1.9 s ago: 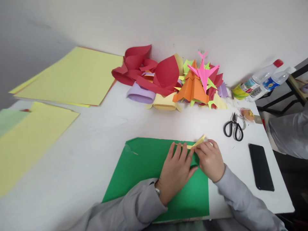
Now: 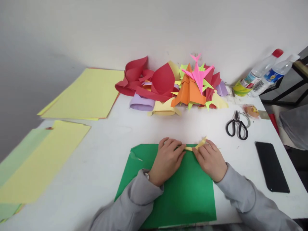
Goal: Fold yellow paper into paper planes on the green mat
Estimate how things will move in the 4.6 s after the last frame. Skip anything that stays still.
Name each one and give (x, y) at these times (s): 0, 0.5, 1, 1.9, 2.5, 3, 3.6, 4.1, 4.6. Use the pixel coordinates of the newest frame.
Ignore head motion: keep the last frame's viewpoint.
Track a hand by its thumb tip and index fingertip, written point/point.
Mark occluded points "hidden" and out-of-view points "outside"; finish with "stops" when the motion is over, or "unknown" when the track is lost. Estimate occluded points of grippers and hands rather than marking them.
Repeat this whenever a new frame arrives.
folded yellow paper plane: (197, 147) (198, 146) (199, 150) (191, 182) (191, 176) (193, 180) (192, 179) (192, 181) (192, 182)
left hand: (184, 151)/(187, 147) (190, 151)/(190, 152) (192, 157)/(193, 159) (195, 177)/(194, 172) (190, 162)/(184, 168) (192, 162)/(187, 168) (184, 155)/(184, 157) (184, 155)/(180, 159) (182, 154)/(179, 158)
right hand: (196, 152)/(192, 149) (195, 154)/(193, 151) (198, 156)/(195, 158) (191, 174)/(194, 182) (190, 168)/(194, 175) (190, 169)/(197, 179) (192, 170)/(197, 181) stops

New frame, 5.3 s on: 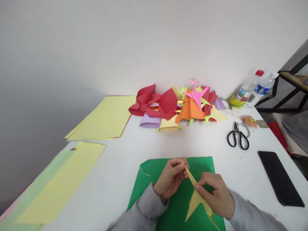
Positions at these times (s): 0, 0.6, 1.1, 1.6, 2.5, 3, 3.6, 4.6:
folded yellow paper plane: (197, 193) (197, 192) (199, 189) (197, 188) (198, 187) (197, 187) (199, 186) (200, 189)
left hand: (185, 165)/(185, 167) (187, 162)/(185, 168) (182, 156)/(182, 161) (188, 162)/(190, 161) (191, 157)/(193, 159) (191, 157)/(191, 163) (201, 174)/(197, 177) (197, 165)/(191, 174)
right hand: (196, 184)/(202, 195) (196, 183)/(201, 195) (196, 180)/(202, 191) (198, 180)/(203, 192) (199, 179)/(204, 192) (199, 179)/(204, 192) (197, 176)/(203, 185) (196, 177)/(204, 186)

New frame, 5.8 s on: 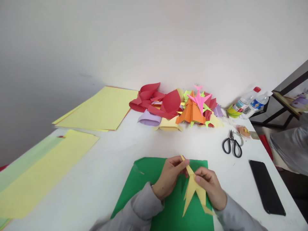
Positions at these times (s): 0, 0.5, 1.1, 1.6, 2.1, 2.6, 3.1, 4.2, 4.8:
folded yellow paper plane: (193, 183) (191, 182) (192, 184) (192, 187) (191, 184) (190, 181) (189, 177) (192, 184) (193, 186)
left hand: (191, 162)/(187, 170) (197, 174)/(192, 179) (197, 179)/(192, 183) (198, 183)/(192, 186) (196, 177)/(189, 182) (197, 183)/(192, 183) (192, 172)/(187, 176) (195, 173)/(193, 183) (195, 172)/(192, 181)
right hand: (194, 176)/(194, 183) (193, 178)/(197, 188) (194, 184)/(206, 197) (193, 187)/(205, 197) (192, 186)/(204, 197) (193, 186)/(206, 200) (197, 178)/(202, 194) (193, 183)/(206, 195) (193, 183)/(205, 195)

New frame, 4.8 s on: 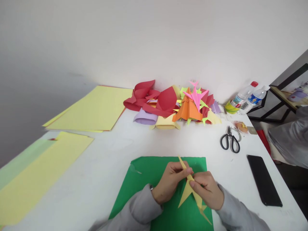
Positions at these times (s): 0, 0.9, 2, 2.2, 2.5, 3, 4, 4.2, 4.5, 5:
folded yellow paper plane: (190, 184) (190, 186) (190, 186) (192, 182) (195, 170) stops
left hand: (192, 169)/(190, 179) (185, 158)/(184, 170) (183, 160)/(184, 164) (180, 162)/(184, 164) (177, 160)/(183, 158) (177, 158)/(183, 158) (170, 152)/(177, 155) (175, 155)/(180, 157) (178, 156)/(181, 159) (178, 155)/(181, 158)
right hand: (190, 181)/(203, 192) (189, 182)/(203, 192) (191, 187)/(198, 203) (196, 183)/(197, 195) (199, 173)/(195, 167) (198, 171)/(194, 166) (196, 172)/(193, 168) stops

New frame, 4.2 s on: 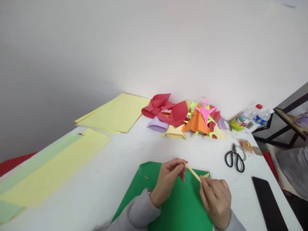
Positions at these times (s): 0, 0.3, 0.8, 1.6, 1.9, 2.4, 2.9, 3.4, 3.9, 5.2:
folded yellow paper plane: (200, 179) (200, 179) (200, 179) (199, 179) (200, 179) (199, 179) (199, 179) (199, 183) (199, 194) (196, 194)
left hand: (184, 163)/(188, 166) (187, 164)/(189, 168) (187, 164)/(189, 167) (188, 166)/(189, 171) (188, 165)/(188, 172) (185, 165)/(186, 177) (187, 166)/(188, 173) (188, 167)/(190, 170) (189, 168)/(186, 177) (192, 167)/(192, 179)
right hand: (203, 184)/(200, 178) (202, 185)/(199, 178) (202, 185)/(199, 178) (202, 183)/(199, 179) (201, 183)/(199, 180) (202, 184)/(199, 180) (201, 184)/(199, 180) (203, 187)/(198, 182) (197, 191)/(195, 197) (194, 189)/(191, 195)

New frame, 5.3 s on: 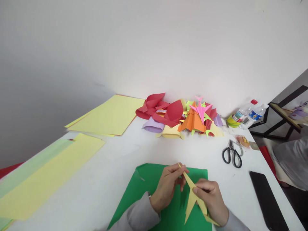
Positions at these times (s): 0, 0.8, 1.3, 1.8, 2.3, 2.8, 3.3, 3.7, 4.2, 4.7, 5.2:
folded yellow paper plane: (193, 192) (193, 192) (197, 183) (204, 186) (205, 180) (205, 181) (204, 186) (206, 190) (211, 205) (216, 224) (206, 190)
left hand: (187, 166)/(188, 176) (197, 180)/(192, 188) (200, 170)/(197, 180) (204, 177)/(199, 179) (206, 172)/(200, 174) (207, 173)/(199, 174) (209, 179)/(196, 185) (213, 179)/(198, 189) outside (216, 230)/(196, 228) (214, 179)/(196, 189)
right hand: (192, 188)/(190, 195) (191, 186)/(189, 194) (198, 177)/(194, 183) (202, 178)/(200, 182) (204, 173)/(201, 177) (204, 174)/(201, 179) (204, 179)/(201, 186) (207, 182)/(202, 193) unknown

